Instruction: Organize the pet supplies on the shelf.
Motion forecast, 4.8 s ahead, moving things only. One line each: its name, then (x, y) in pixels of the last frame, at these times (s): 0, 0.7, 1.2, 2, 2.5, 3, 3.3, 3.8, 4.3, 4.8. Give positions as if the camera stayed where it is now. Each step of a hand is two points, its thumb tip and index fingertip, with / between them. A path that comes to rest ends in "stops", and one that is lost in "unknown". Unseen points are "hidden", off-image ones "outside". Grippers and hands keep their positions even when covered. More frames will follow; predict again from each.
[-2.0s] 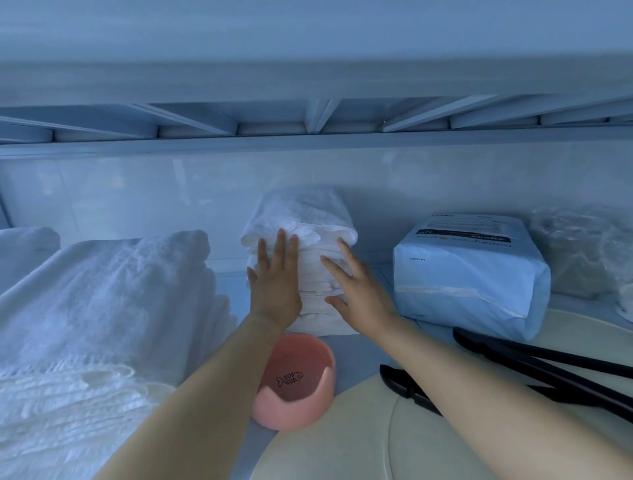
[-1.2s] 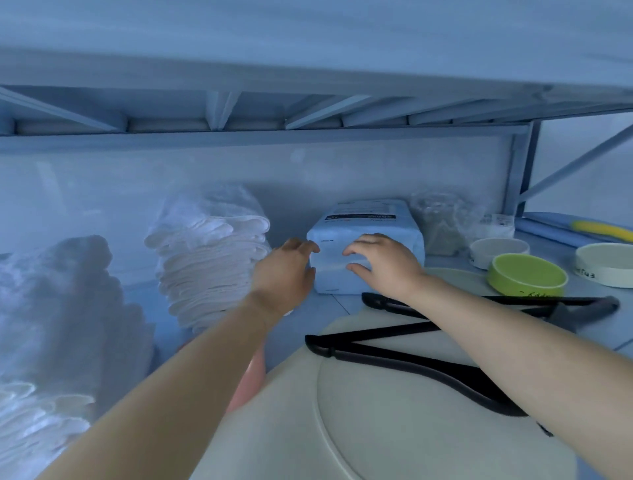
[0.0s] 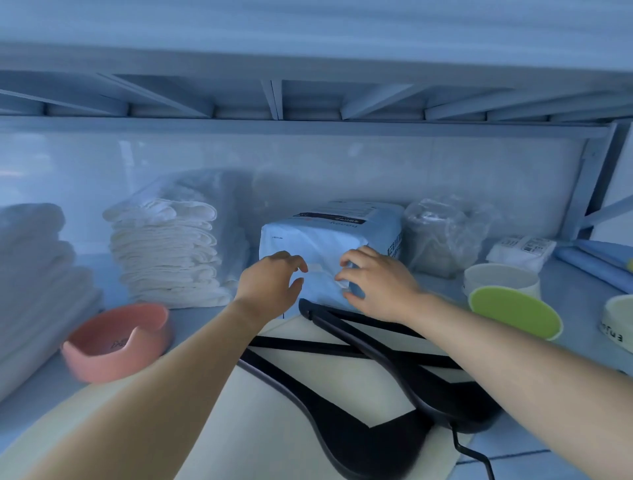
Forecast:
blue honeycare pet pad pack: (328, 247) (326, 243) (329, 241) (333, 213) (334, 211) (340, 208) (343, 207) stops
left hand: (300, 270)/(306, 263) (300, 270)/(308, 248) (305, 270)/(303, 269) (305, 204)/(303, 204) (300, 221)/(296, 203) (296, 239)/(310, 212) (295, 209)/(311, 183) (310, 232)/(319, 167) (327, 226)/(336, 168) (325, 238)/(338, 191)
right hand: (345, 291)/(339, 279) (359, 276)/(357, 275) (373, 257)/(371, 257) (369, 257)/(366, 226) (372, 260)/(364, 216) (376, 236)/(372, 204) (393, 221)/(373, 186) (375, 241)/(357, 186) (383, 230)/(361, 175) (381, 234)/(362, 184)

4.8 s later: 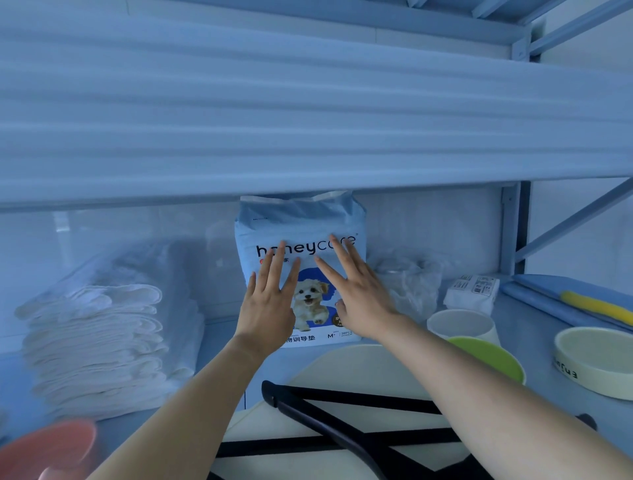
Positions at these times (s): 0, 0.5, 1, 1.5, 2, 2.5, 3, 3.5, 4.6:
black clothes hanger: (410, 469) (410, 469) (410, 469) (410, 469) (410, 469) outside outside outside outside
black clothes hanger: (267, 445) (267, 445) (267, 445) (267, 445) (267, 445) (267, 445) (267, 445) outside outside
left hand: (285, 308)/(294, 259) (286, 333)/(296, 297) (285, 334)/(292, 298) (275, 337)/(276, 299) (299, 357)/(304, 338) (319, 397)/(327, 395) (323, 449)/(338, 425) (296, 455)/(308, 432) (371, 461)/(390, 437)
right hand: (342, 298)/(317, 251) (357, 322)/(331, 286) (352, 332)/(327, 297) (359, 333)/(336, 301) (350, 349)/(332, 322) (373, 394)/(361, 383) (412, 441)/(392, 437) (412, 458)/(398, 452) (462, 444)/(448, 428)

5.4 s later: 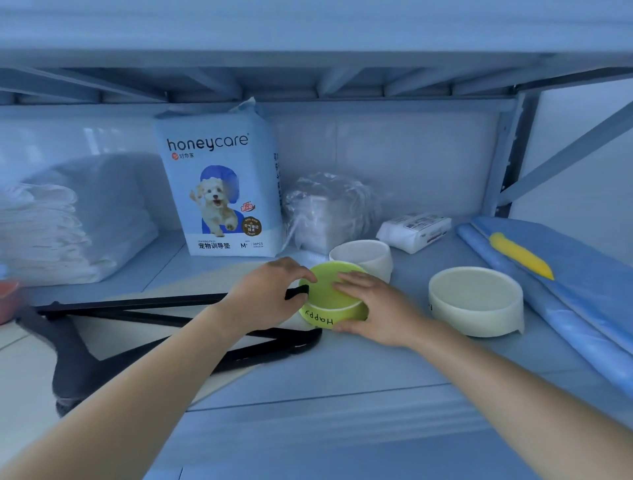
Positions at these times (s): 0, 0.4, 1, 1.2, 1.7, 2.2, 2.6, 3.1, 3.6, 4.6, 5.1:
black clothes hanger: (84, 371) (84, 371) (84, 371) (84, 371) (84, 371) (84, 371) (84, 371) (85, 397) (104, 390) (149, 385) (149, 385)
black clothes hanger: (79, 396) (79, 396) (79, 396) (79, 396) (79, 396) (79, 396) (79, 396) (72, 425) (96, 416) (155, 401) (155, 401)
lime green pet bowl: (333, 295) (367, 302) (387, 290) (392, 286) (369, 313) (386, 313) stops
cream rimmed silicone mat: (124, 341) (124, 341) (124, 341) (124, 341) (124, 341) (124, 341) (124, 341) (124, 341) (124, 341) (124, 341) (157, 352)
cream oval silicone mat: (12, 335) (12, 335) (12, 335) (12, 335) (12, 335) (12, 335) (12, 335) (12, 335) (12, 335) (12, 335) outside
left hand: (305, 291)/(317, 278) (336, 308)/(355, 289) (370, 305)/(376, 272) (383, 270)/(383, 244) (370, 265)/(372, 267) (358, 272)/(367, 271) (267, 273)/(278, 271) (96, 346)/(128, 351) (93, 345)/(117, 355) (103, 289)/(115, 289) (114, 300)/(117, 291)
right hand: (331, 325)/(330, 277) (355, 336)/(359, 285) (380, 302)/(388, 287) (407, 274)/(399, 270) (401, 313)/(392, 293) (410, 291)/(401, 279) (308, 286)/(298, 274) (148, 370)/(152, 335) (142, 396)/(152, 384) (170, 282)/(171, 279) (161, 287)/(166, 279)

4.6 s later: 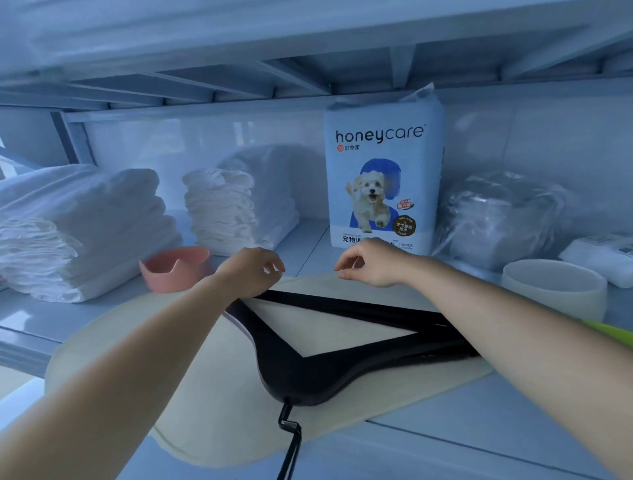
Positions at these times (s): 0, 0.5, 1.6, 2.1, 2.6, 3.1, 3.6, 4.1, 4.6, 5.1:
black clothes hanger: (302, 374) (302, 374) (302, 374) (302, 374) (302, 374) (302, 374) (302, 374) (302, 374) (302, 374) (307, 359)
black clothes hanger: (305, 393) (305, 393) (305, 393) (305, 393) (305, 393) (305, 393) (305, 393) (305, 393) (305, 393) (306, 376)
white pet bowl: (554, 287) (554, 287) (554, 287) (554, 287) (554, 287) (543, 288) outside outside outside outside
cream rimmed silicone mat: (321, 336) (306, 335) (317, 330) (327, 332) (335, 334) (377, 333) (348, 297) (319, 316) (339, 328) (339, 328)
cream oval silicone mat: (104, 336) (97, 336) (126, 315) (137, 305) (161, 307) stops
left hand: (278, 270)/(285, 271) (278, 280)/(277, 271) (290, 269)/(289, 267) (294, 261)/(297, 260) (345, 255)/(348, 256) (488, 284)/(492, 282) (526, 324)/(493, 294) (522, 329)/(492, 292) (445, 290)/(438, 271) (280, 336)/(295, 325)
right hand: (337, 274)/(335, 271) (318, 275)/(319, 268) (338, 268)/(337, 266) (358, 259)/(359, 260) (428, 268)/(424, 252) (552, 299)/(536, 283) (590, 309)/(581, 293) (626, 327)/(600, 307) (505, 304)/(487, 282) (367, 369)/(358, 344)

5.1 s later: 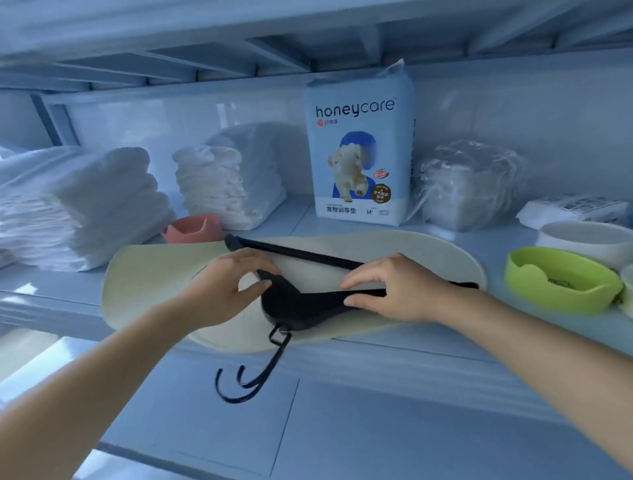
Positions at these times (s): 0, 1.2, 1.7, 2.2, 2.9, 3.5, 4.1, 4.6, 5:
black clothes hanger: (295, 305) (310, 301) (312, 301) (309, 301) (307, 298) (307, 292) (332, 298) (333, 306) (331, 307)
black clothes hanger: (295, 320) (311, 314) (312, 313) (307, 313) (308, 310) (308, 304) (332, 311) (334, 320) (332, 321)
cream rimmed silicone mat: (321, 280) (318, 279) (328, 279) (325, 276) (329, 275) (314, 274) (345, 272) (336, 280) (332, 283)
cream oval silicone mat: (148, 277) (148, 277) (148, 277) (148, 277) (148, 277) (156, 289) (167, 290) (157, 288) (157, 288)
left hand: (271, 281)/(283, 273) (241, 325)/(273, 281) (239, 304)/(290, 273) (247, 302)/(277, 277) (271, 302)/(292, 286) (252, 297)/(282, 273) (276, 300)/(306, 281) (267, 321)/(296, 271) (236, 287)/(273, 259)
right hand: (343, 300)/(336, 284) (327, 335)/(326, 282) (363, 330)/(336, 280) (369, 330)/(332, 271) (371, 304)/(344, 273) (357, 290)/(340, 271) (395, 289)/(369, 281) (377, 313)/(372, 277) (367, 314)/(368, 267)

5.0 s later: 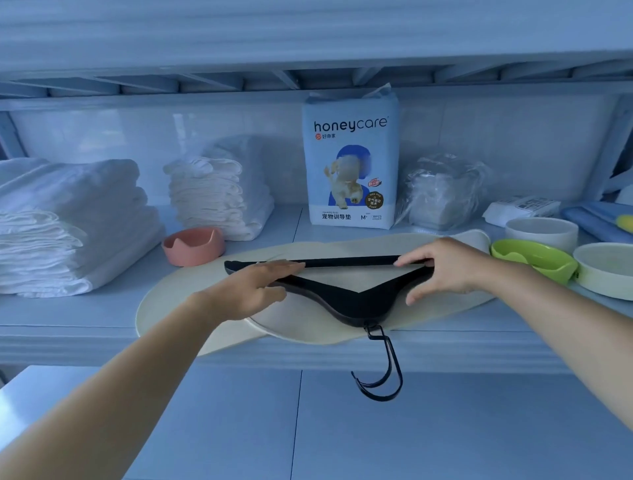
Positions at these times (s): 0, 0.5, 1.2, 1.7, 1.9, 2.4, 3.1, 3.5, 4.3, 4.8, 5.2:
pink pet bowl: (194, 246) (194, 246) (194, 246) (194, 246) (194, 246) (194, 246) (207, 244) (187, 245) (167, 246) stops
cream rimmed silicone mat: (356, 282) (361, 284) (357, 294) (357, 294) (359, 296) (365, 295) (351, 301) (348, 303) (368, 295) (361, 299) (356, 287)
cream oval silicone mat: (183, 302) (183, 302) (221, 329) (226, 322) (229, 320) (212, 300) (212, 300) (212, 300) (212, 300) (230, 298) (226, 291)
left hand: (282, 291)/(306, 263) (313, 242)/(309, 243) (260, 245)/(263, 240) (270, 241)/(267, 241) (277, 242)/(276, 240) (254, 233)/(261, 231) (209, 249)/(210, 241) (187, 249)/(191, 239) (250, 228)/(255, 229) (292, 254)/(288, 251) (288, 237)/(285, 234)
right hand: (403, 304)/(391, 264) (353, 243)/(350, 241) (308, 239)/(307, 233) (319, 238)/(325, 235) (326, 239)/(332, 237) (314, 240)/(313, 240) (255, 249)/(260, 246) (259, 248)/(265, 244) (318, 243)/(320, 242) (379, 241)/(379, 237) (379, 232)/(382, 231)

